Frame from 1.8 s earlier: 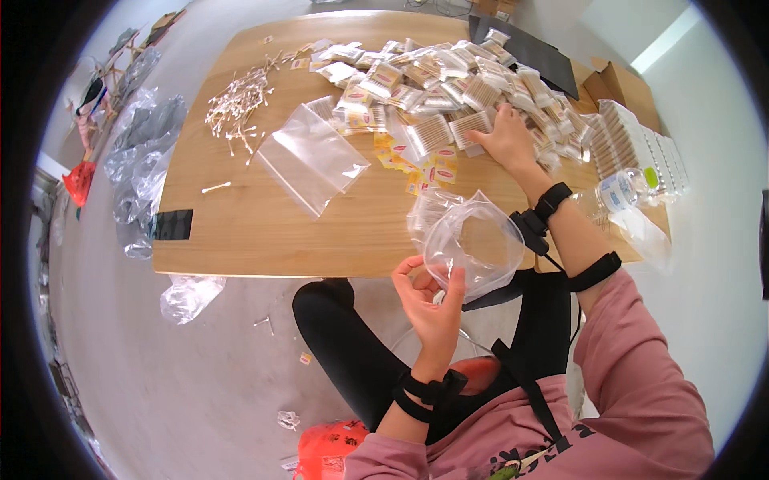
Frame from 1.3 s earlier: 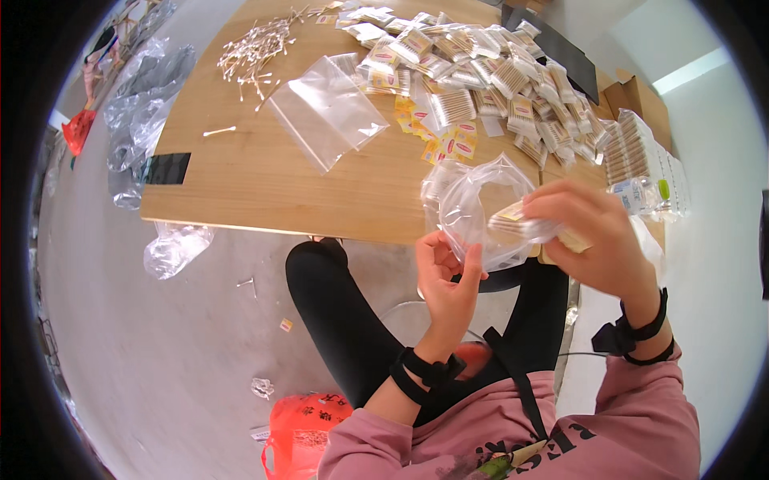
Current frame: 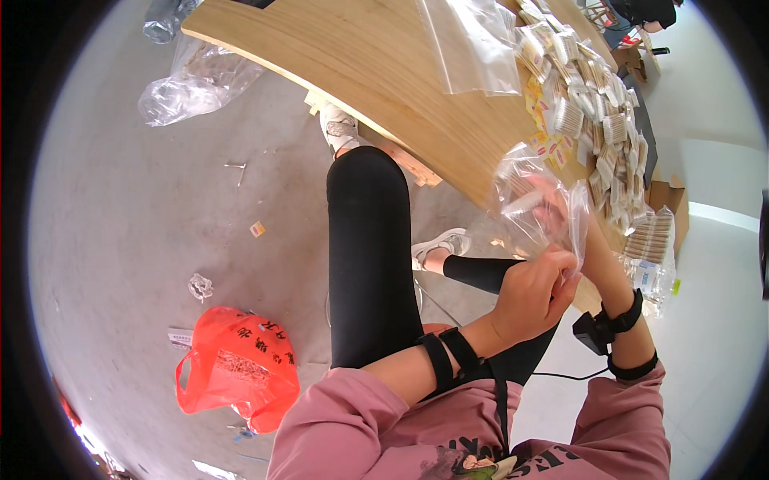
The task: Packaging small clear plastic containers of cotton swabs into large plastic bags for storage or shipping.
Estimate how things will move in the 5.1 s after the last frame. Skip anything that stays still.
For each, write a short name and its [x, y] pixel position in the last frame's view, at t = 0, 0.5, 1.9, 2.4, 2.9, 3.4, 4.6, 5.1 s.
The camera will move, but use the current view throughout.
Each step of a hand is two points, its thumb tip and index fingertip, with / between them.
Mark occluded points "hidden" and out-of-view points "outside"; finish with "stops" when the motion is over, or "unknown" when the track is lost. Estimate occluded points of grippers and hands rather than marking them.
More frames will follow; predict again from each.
large clear plastic bag: [541, 206] [537, 198] [557, 203] [538, 345] [541, 387] [572, 347] [556, 277] [547, 273]
small clear pack of cotton swabs: [523, 194] [507, 186] [535, 172] [563, 347] [547, 377] [587, 334] [550, 238] [547, 256]
small clear pack of cotton swabs: [513, 172] hidden hidden [514, 356] [506, 388] [565, 317] hidden hidden
left hand: [575, 277]/[569, 263] [580, 279]/[578, 266] [560, 254]/[558, 251] [554, 403]/[549, 399] [539, 444]/[538, 441] [577, 356]/[600, 338] [521, 258]/[517, 258] [509, 255]/[508, 255]
right hand: [537, 219]/[534, 198] [517, 218]/[502, 184] [530, 211]/[525, 179] [580, 327]/[573, 290] [569, 379]/[570, 352] [577, 340]/[580, 315] [541, 268]/[553, 259] [536, 287]/[548, 277]

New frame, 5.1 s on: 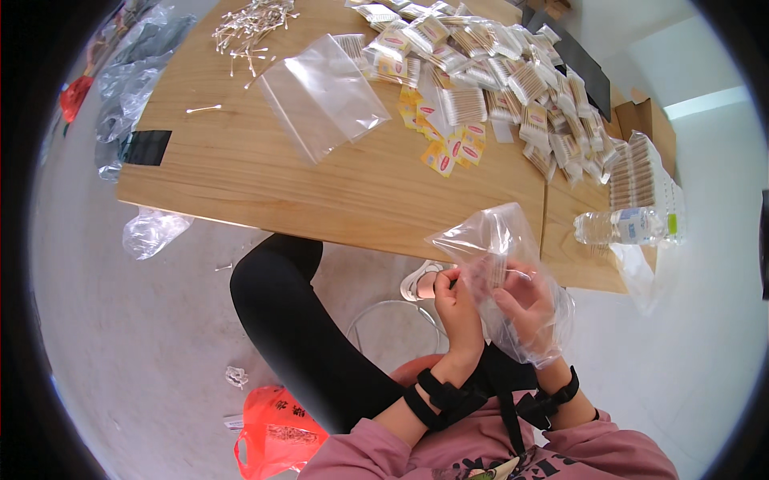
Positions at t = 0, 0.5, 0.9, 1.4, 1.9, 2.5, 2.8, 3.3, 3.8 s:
large clear plastic bag: [505, 276] [499, 265] [492, 263] [491, 261] [492, 264] [493, 255] [479, 245] [473, 234] [470, 225]
small clear pack of cotton swabs: [493, 262] [472, 228] [462, 225] [465, 231] [466, 233] [463, 221] [458, 198] [462, 195] [477, 194]
left hand: [460, 273]/[462, 272] [479, 279]/[477, 263] [446, 281]/[458, 280] [473, 292]/[479, 308] [448, 262]/[451, 252] [447, 259]/[459, 239] [451, 247]/[464, 220] [434, 240]/[451, 214] [466, 241]/[468, 223]
right hand: [490, 299]/[504, 281] [460, 260]/[480, 242] [465, 250]/[469, 231] [460, 247]/[465, 227] [476, 255]/[475, 229] [473, 234]/[476, 199] [460, 227]/[470, 200] [511, 246]/[517, 233] [502, 239]/[500, 222]

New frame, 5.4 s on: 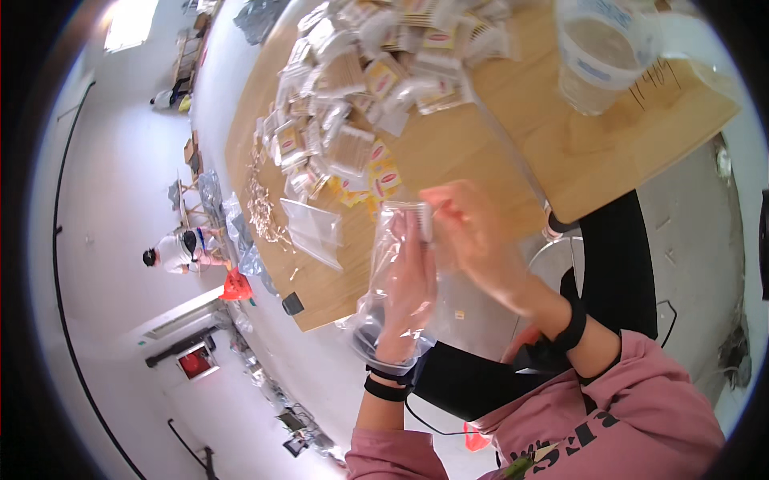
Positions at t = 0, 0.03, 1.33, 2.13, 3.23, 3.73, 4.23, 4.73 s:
large clear plastic bag: [394, 282] [393, 283] [410, 266] [390, 263] [401, 291] [352, 276] [345, 310] [370, 292]
small clear pack of cotton swabs: [406, 223] [404, 224] [407, 223] hidden hidden hidden [341, 319] [383, 297]
small clear pack of cotton swabs: hidden hidden [381, 82] [381, 82] [391, 70] [407, 126] [411, 189] [374, 307]
left hand: [428, 256]/[408, 222] [429, 257]/[407, 222] [427, 260]/[422, 221] [414, 262]/[397, 226] [428, 285]/[423, 253] [384, 279]/[376, 259] [347, 330]/[292, 311] [403, 309]/[350, 285]
right hand: [442, 223]/[429, 202] [437, 224]/[422, 203] [386, 349]/[385, 327] [361, 347]/[359, 325] [402, 92]/[411, 60] [390, 132]/[394, 107] [470, 198]/[445, 141] [418, 314]/[397, 280]

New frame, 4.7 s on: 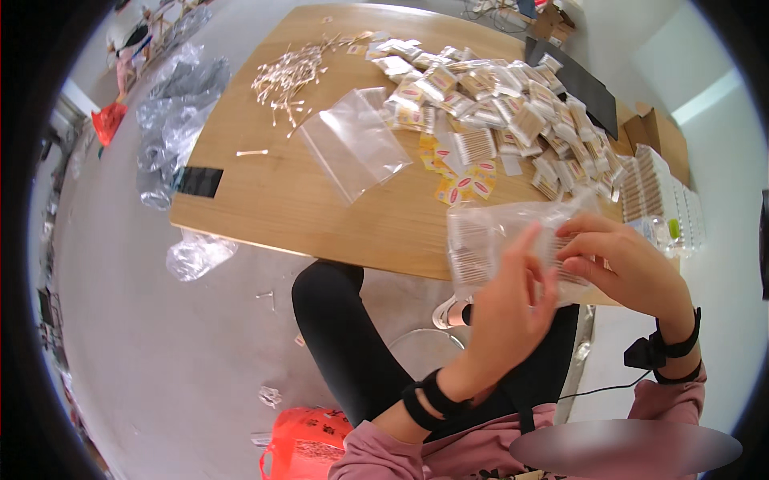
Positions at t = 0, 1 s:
large clear plastic bag: [507, 244] [491, 242]
small clear pack of cotton swabs: [471, 258] [437, 258]
small clear pack of cotton swabs: [565, 252] [462, 239]
left hand: [543, 271]/[525, 226] [552, 292]/[535, 247]
right hand: [573, 275]/[564, 249] [474, 251]/[465, 226]

